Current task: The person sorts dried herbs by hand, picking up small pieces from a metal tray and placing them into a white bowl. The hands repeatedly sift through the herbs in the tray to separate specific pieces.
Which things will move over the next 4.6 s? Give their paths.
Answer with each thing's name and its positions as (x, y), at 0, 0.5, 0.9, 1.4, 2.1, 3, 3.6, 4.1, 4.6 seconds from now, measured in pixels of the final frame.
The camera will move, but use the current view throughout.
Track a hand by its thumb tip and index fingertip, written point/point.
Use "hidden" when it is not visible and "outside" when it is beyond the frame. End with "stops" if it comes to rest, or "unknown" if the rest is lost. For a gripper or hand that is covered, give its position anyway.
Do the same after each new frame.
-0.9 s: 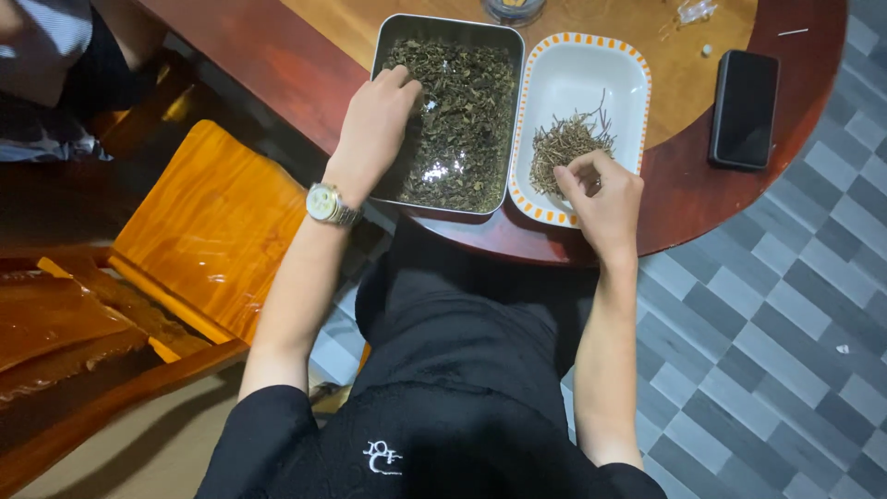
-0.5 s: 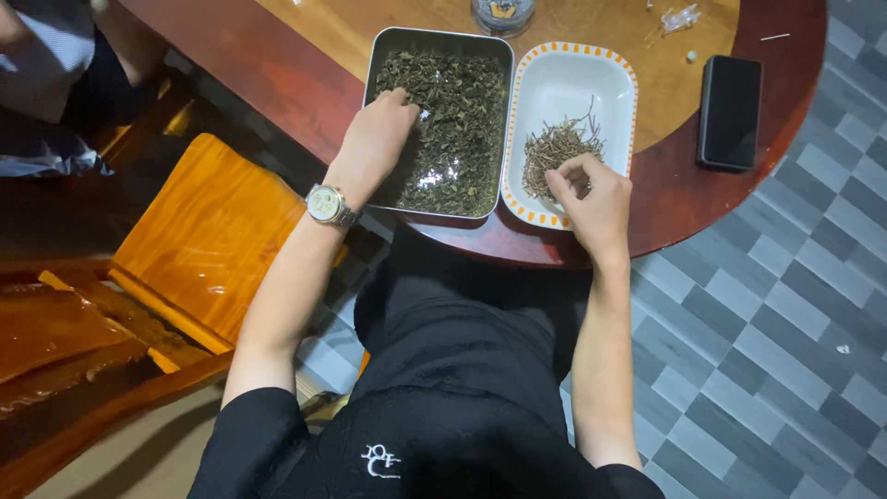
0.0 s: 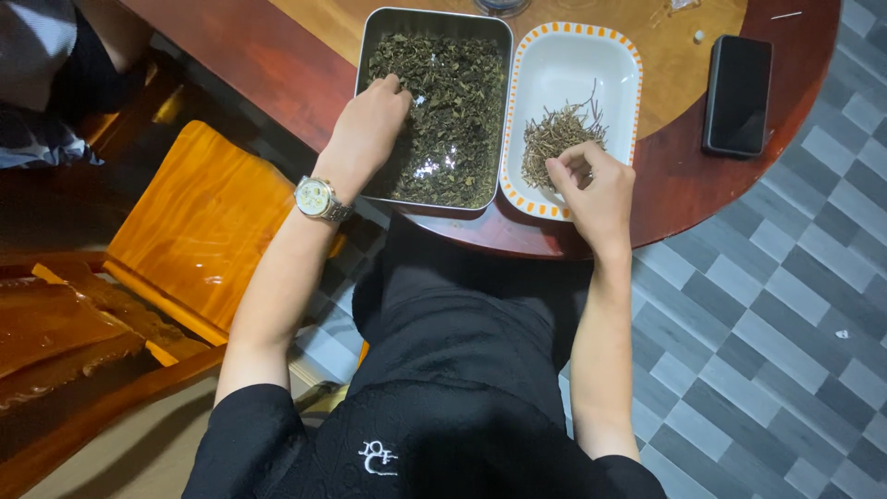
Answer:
small dried herb stem: hidden hidden hidden hidden hidden (430, 83) (552, 156) (563, 157) (557, 162)
left hand: (378, 117)/(395, 114) (381, 119)/(402, 111) (382, 118)/(404, 111) (428, 112)/(422, 112) (433, 104)/(423, 114) (441, 117)/(435, 120) (543, 172)/(540, 162) (425, 168)/(417, 132) (406, 150)/(431, 115)

